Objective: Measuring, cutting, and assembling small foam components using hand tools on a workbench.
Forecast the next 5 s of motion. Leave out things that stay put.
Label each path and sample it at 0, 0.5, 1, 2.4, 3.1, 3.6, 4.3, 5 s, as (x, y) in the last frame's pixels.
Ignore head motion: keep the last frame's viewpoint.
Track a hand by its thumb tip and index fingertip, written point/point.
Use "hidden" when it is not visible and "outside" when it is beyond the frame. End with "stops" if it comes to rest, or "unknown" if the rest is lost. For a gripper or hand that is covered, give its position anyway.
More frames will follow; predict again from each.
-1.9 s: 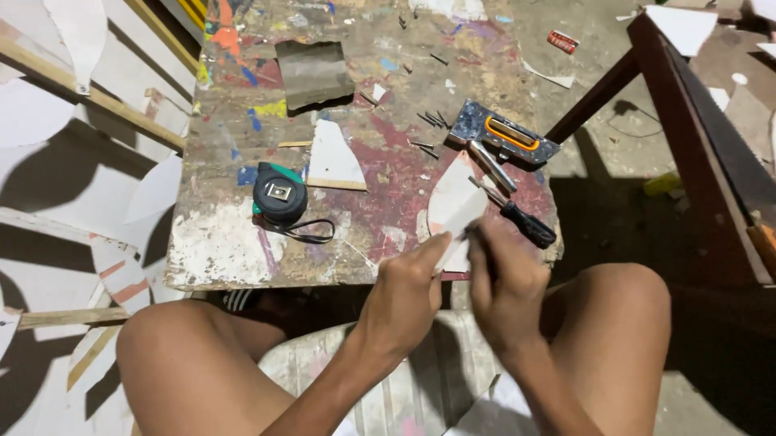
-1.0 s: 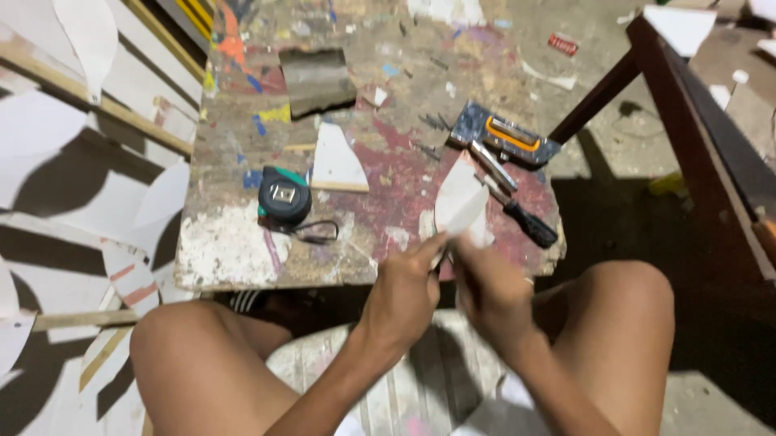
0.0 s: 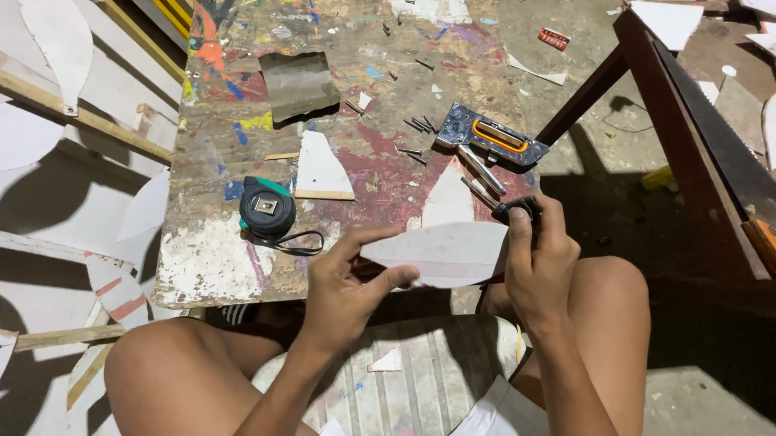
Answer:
white leaf-shaped foam piece with faint pink stripe: (436, 253) (436, 262) (416, 256) (420, 259) (419, 261) (399, 236) (396, 242) (385, 249)
plain white leaf-shaped foam piece: (770, 128) (770, 128) (770, 128) (770, 128) (770, 128) (770, 128) outside outside
small dark folded sandpaper: (517, 210) (516, 209) (472, 224) (457, 228) (468, 223) stops
left hand: (413, 270)/(395, 228) (413, 286)/(380, 238) (403, 270)/(396, 268) (402, 286)/(397, 280) (390, 294)/(371, 297) (371, 273)/(356, 249) (368, 251)/(351, 259) (353, 259)/(342, 258)
right hand: (524, 210)/(523, 197) (521, 214)/(524, 203) (472, 228)/(474, 217) (451, 237)/(451, 228) (460, 233)/(462, 223) (476, 246)/(484, 217) (766, 139)/outside outside

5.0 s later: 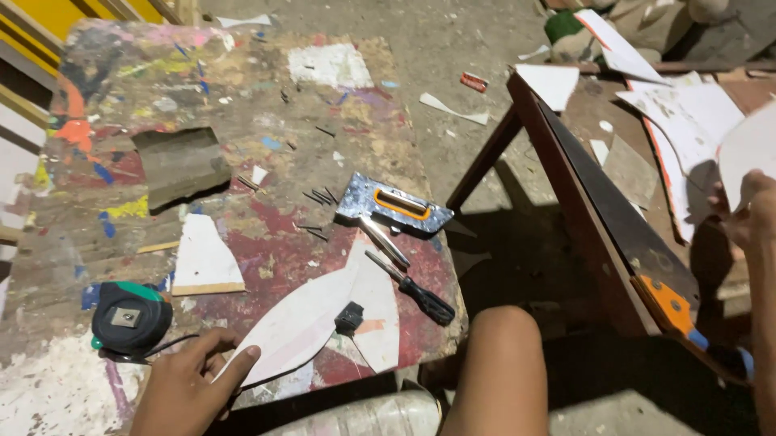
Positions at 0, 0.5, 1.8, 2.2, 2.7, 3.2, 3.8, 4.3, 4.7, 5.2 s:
white leaf-shaped foam piece with faint pink stripe: (295, 327) (201, 278) (176, 293) stops
plain white leaf-shaped foam piece: (751, 155) (390, 280) outside outside (236, 423) (239, 423) (256, 411) (244, 423) (249, 411) (254, 414)
small dark folded sandpaper: (349, 319) (349, 319) (380, 320) (360, 312) (340, 325) (328, 320) (325, 324) (318, 340) (322, 315) (323, 317)
left hand: (250, 351)/(241, 348) (162, 315)/(124, 312) (315, 385)/(334, 378) outside/(300, 364) (243, 431)/(281, 365) (255, 430)/(286, 370) (258, 433)/(289, 371) (256, 430)/(289, 369) (255, 427)/(285, 367) (246, 434)/(284, 371)
right hand: (741, 175)/(738, 168) (447, 289)/(439, 273) (377, 324)/(373, 304) (352, 318)/(353, 295) (344, 327)/(340, 316) (346, 338)/(333, 331) (341, 348)/(326, 324) (329, 351)/(322, 329) (327, 328)/(323, 307) (331, 321)/(330, 321)

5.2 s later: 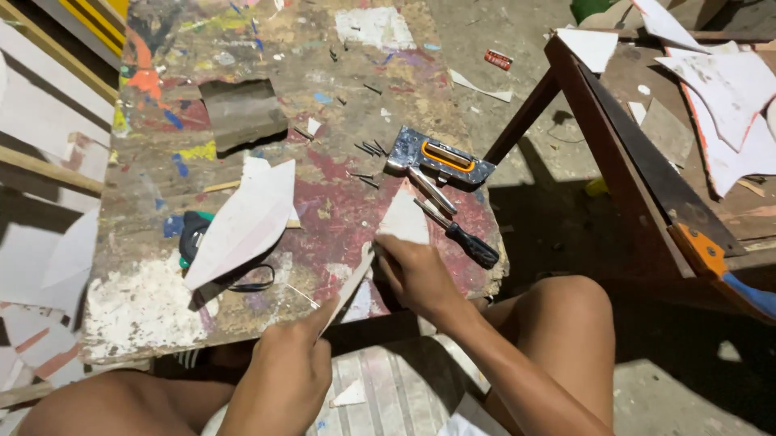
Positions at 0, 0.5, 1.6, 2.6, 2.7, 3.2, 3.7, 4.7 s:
plain white leaf-shaped foam piece: (348, 291) (341, 304) (353, 298) (353, 298) (349, 301) (341, 321) (333, 322) (330, 321)
small dark folded sandpaper: (377, 247) (376, 256) (380, 265) (381, 262) (382, 261) (387, 258) (384, 257) (391, 257)
left hand: (311, 344)/(339, 296) (307, 350)/(336, 303) (329, 349)/(344, 307) (329, 354)/(342, 308) (335, 359)/(345, 304) (331, 353)/(344, 303) (356, 317)/(365, 280) (349, 318)/(360, 276)
right hand: (382, 254)/(380, 254) (380, 263)/(377, 253) (382, 279)/(377, 271) (384, 256)/(377, 265) (385, 255)/(377, 262) (389, 249)/(389, 261) (385, 253)/(383, 261) (395, 260)/(388, 252)

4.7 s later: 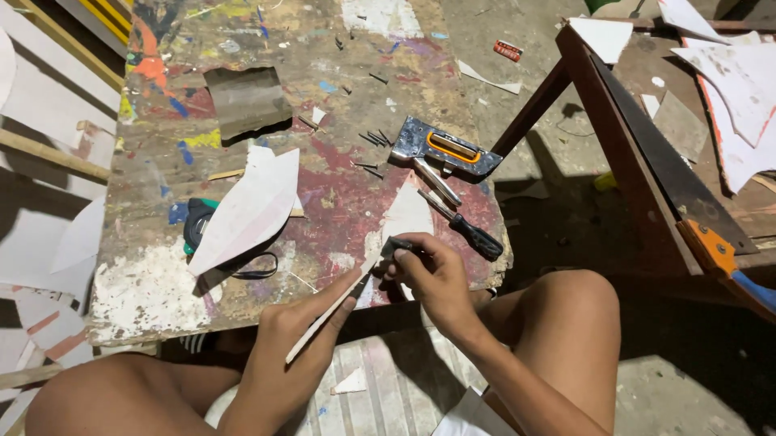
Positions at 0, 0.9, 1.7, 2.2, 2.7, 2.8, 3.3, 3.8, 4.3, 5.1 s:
plain white leaf-shaped foam piece: (331, 309) (340, 314) (365, 313) (365, 313) (359, 312) (359, 310) (352, 308) (356, 303) (349, 301) (360, 310)
small dark folded sandpaper: (394, 248) (379, 253) (384, 255) (375, 288) (384, 264) (380, 284) (378, 256) (381, 253) (373, 266) (368, 279)
left hand: (350, 306)/(362, 266) (357, 311)/(370, 272) (370, 315)/(379, 276) (373, 323)/(379, 280) (369, 306)/(376, 258) (364, 306)/(374, 259) (365, 298)/(368, 259) (366, 302)/(368, 258) (356, 295)/(366, 255) (362, 313)/(382, 264)
right hand: (398, 251)/(391, 243) (390, 273)/(383, 253) (402, 287)/(392, 260) (398, 309)/(389, 286) (399, 292)/(396, 265) (404, 301)/(394, 274) (395, 282)/(391, 255) (391, 289)/(391, 260) (388, 298)/(383, 273) (386, 293)/(380, 270)

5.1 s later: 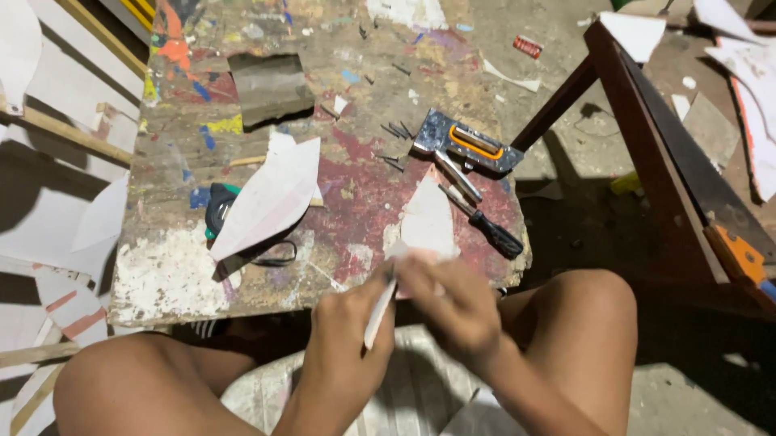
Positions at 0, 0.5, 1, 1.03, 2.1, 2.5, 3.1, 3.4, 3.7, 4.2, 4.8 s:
plain white leaf-shaped foam piece: (381, 303) (386, 304) (387, 302) (387, 302) (375, 295) (378, 301) (370, 306) (370, 318) (358, 319) (358, 320) (353, 326)
small dark folded sandpaper: (392, 271) (397, 266) (387, 286) (388, 286) (397, 264) (397, 273) (401, 249) (397, 246) (394, 243) (392, 241) (389, 256)
left hand: (383, 305)/(404, 257) (388, 309)/(404, 274) (382, 330)/(401, 258) (381, 330)/(402, 259) (383, 296)/(394, 251) (386, 294)/(395, 251) (384, 294)/(385, 251) (379, 316)/(382, 277) (371, 320)/(370, 284) stops
right hand: (408, 286)/(404, 264) (420, 292)/(406, 272) (410, 309)/(399, 302) (408, 306)/(401, 309) (416, 294)/(410, 268) (416, 290)/(411, 266) (410, 277)/(409, 248) (407, 269)/(402, 247) (408, 265)/(401, 243) (403, 258)/(398, 239) (405, 268)/(398, 247)

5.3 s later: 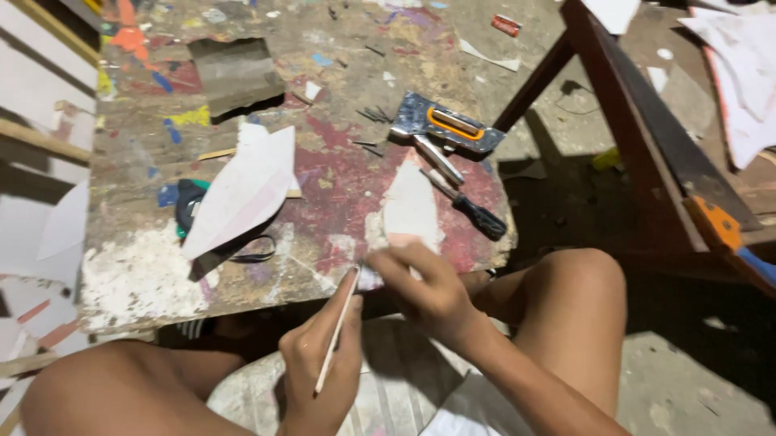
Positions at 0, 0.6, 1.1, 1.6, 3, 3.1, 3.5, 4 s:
plain white leaf-shaped foam piece: (337, 327) (357, 310) (348, 304) (362, 297) (337, 300) (339, 299) (316, 288) (311, 283)
small dark folded sandpaper: (364, 265) (366, 281) (378, 285) (355, 333) (423, 218) (419, 221) (414, 230) (405, 244)
left hand: (355, 304)/(353, 269) (357, 310)/(364, 270) (352, 300)/(362, 243) (352, 356)/(370, 259) (341, 308)/(351, 266) (345, 310)/(344, 264) (354, 314)/(302, 259) (305, 287)/(306, 283)
right hand: (384, 276)/(375, 248) (391, 293)/(376, 272) (395, 297)/(388, 277) (396, 337)/(377, 316) (426, 221)/(424, 200) (423, 226)/(420, 204) (417, 233)/(417, 223) (400, 248)/(403, 236)

